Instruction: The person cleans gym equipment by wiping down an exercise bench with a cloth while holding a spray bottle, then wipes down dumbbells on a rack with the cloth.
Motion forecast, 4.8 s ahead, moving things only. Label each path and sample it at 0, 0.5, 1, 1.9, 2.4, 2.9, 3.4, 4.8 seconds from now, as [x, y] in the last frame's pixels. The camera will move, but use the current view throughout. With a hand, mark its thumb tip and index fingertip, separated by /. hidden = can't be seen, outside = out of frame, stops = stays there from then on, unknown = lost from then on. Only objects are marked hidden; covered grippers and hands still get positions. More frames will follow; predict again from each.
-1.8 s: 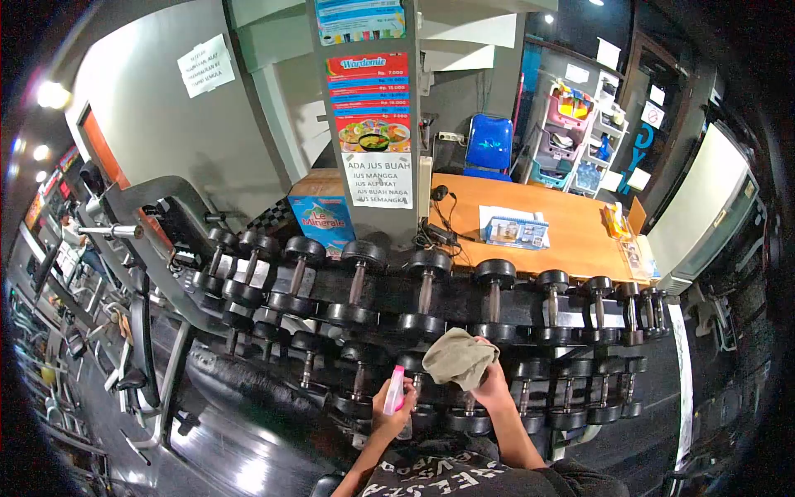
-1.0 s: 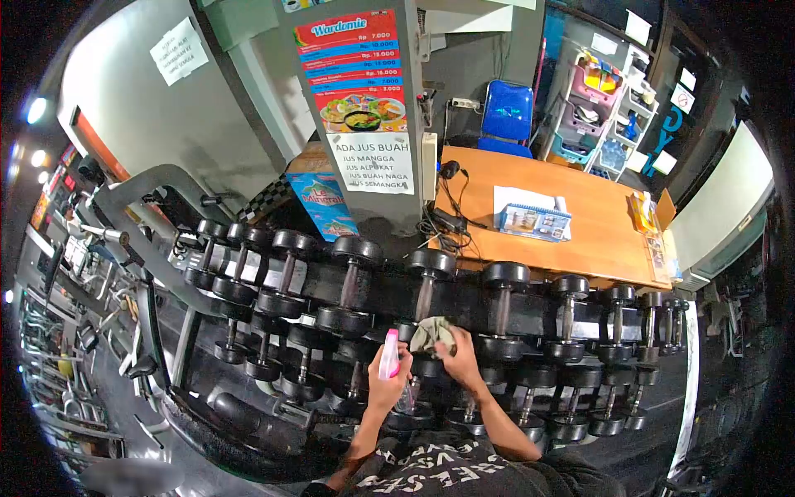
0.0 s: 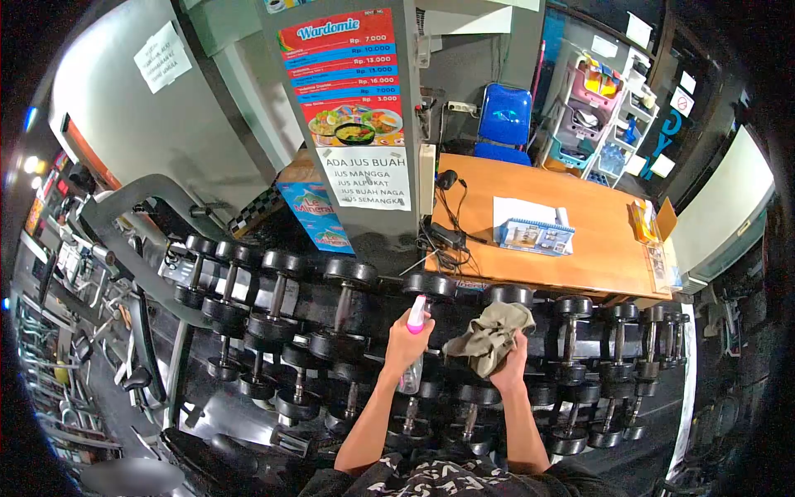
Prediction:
pink and white spray bottle: [415, 326] [398, 335] [409, 346] [421, 345] [423, 344] [417, 344] [417, 346] [411, 348]
olive green cloth: [492, 337] [424, 277] [409, 277] [466, 306] [426, 274] [419, 278] [422, 282] [422, 265]
left hand: [430, 318]/[427, 315] [412, 323]/[407, 316] [421, 333]/[414, 326] [436, 336]/[430, 327] [435, 336]/[427, 328] [429, 336]/[422, 327] [432, 336]/[424, 329] [425, 336]/[416, 325]
right hand: [517, 325]/[495, 316] [406, 285]/[402, 270] [401, 297]/[396, 283] [464, 301]/[467, 300] [440, 279]/[444, 262] [431, 298]/[434, 261] [430, 291]/[434, 267] [417, 267]/[422, 263]

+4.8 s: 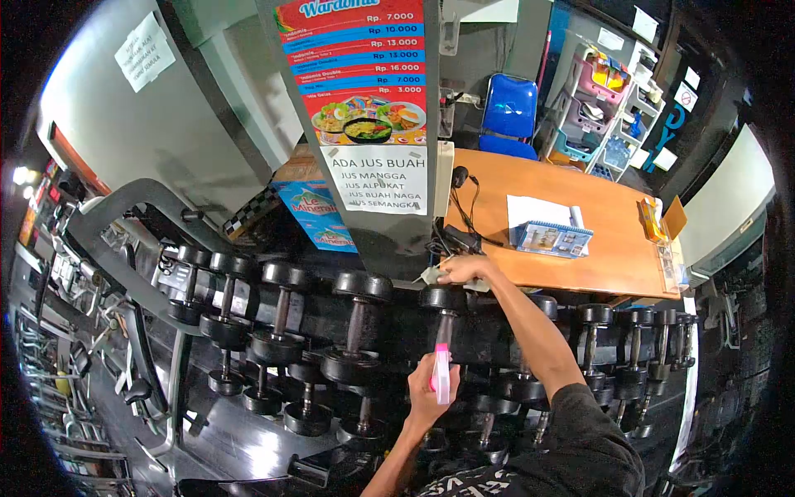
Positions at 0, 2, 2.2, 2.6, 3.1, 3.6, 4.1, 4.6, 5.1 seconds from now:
pink and white spray bottle: [441, 376] [417, 389] [418, 388] [419, 385] [438, 395] [434, 409] [423, 405] [420, 403] [390, 406]
olive green cloth: [441, 276] [409, 332] [420, 308] [476, 326] [516, 381] [445, 333] [474, 366] [429, 355] [400, 356]
left hand: [455, 363]/[446, 353] [433, 370]/[429, 369] [438, 369]/[436, 373] [438, 373]/[436, 371] [451, 387]/[447, 384] [451, 401]/[446, 395] [441, 397]/[436, 390] [437, 396]/[431, 387] [405, 390]/[398, 383]
right hand: [437, 279]/[441, 273] [422, 319]/[405, 317] [427, 309]/[417, 298] [488, 319]/[475, 306] [539, 370]/[523, 359] [448, 344]/[435, 334] [462, 353]/[466, 349] [438, 356]/[442, 355] [396, 364]/[406, 357]

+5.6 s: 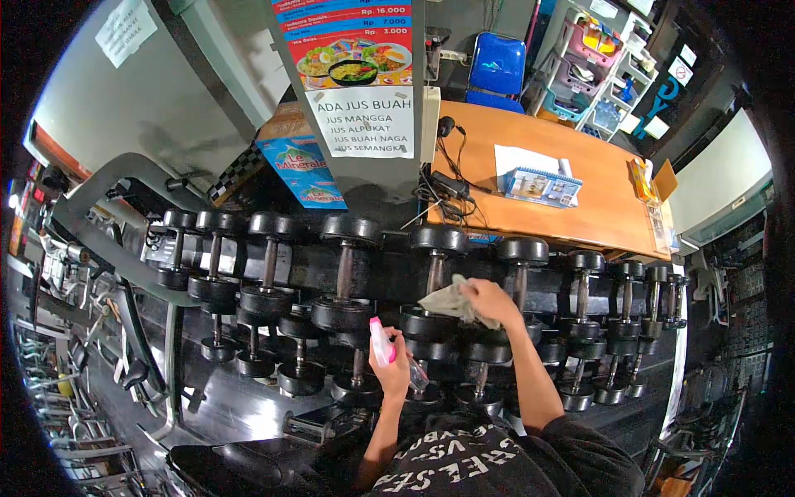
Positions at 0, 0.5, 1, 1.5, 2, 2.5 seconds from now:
pink and white spray bottle: [386, 348] [390, 357] [372, 369] [386, 367] [392, 386] [400, 415]
olive green cloth: [456, 302] [434, 302] [399, 310] [425, 322] [454, 317] [414, 324]
left hand: [399, 332]/[392, 325] [406, 343]/[398, 337] [385, 350]/[379, 347] [400, 350]/[392, 345] [409, 369]/[400, 363] [416, 401]/[407, 394]
right hand: [461, 283]/[462, 284] [433, 295]/[439, 294] [393, 333]/[393, 323] [442, 343]/[427, 334] [450, 338]/[450, 329] [405, 338]/[396, 332]

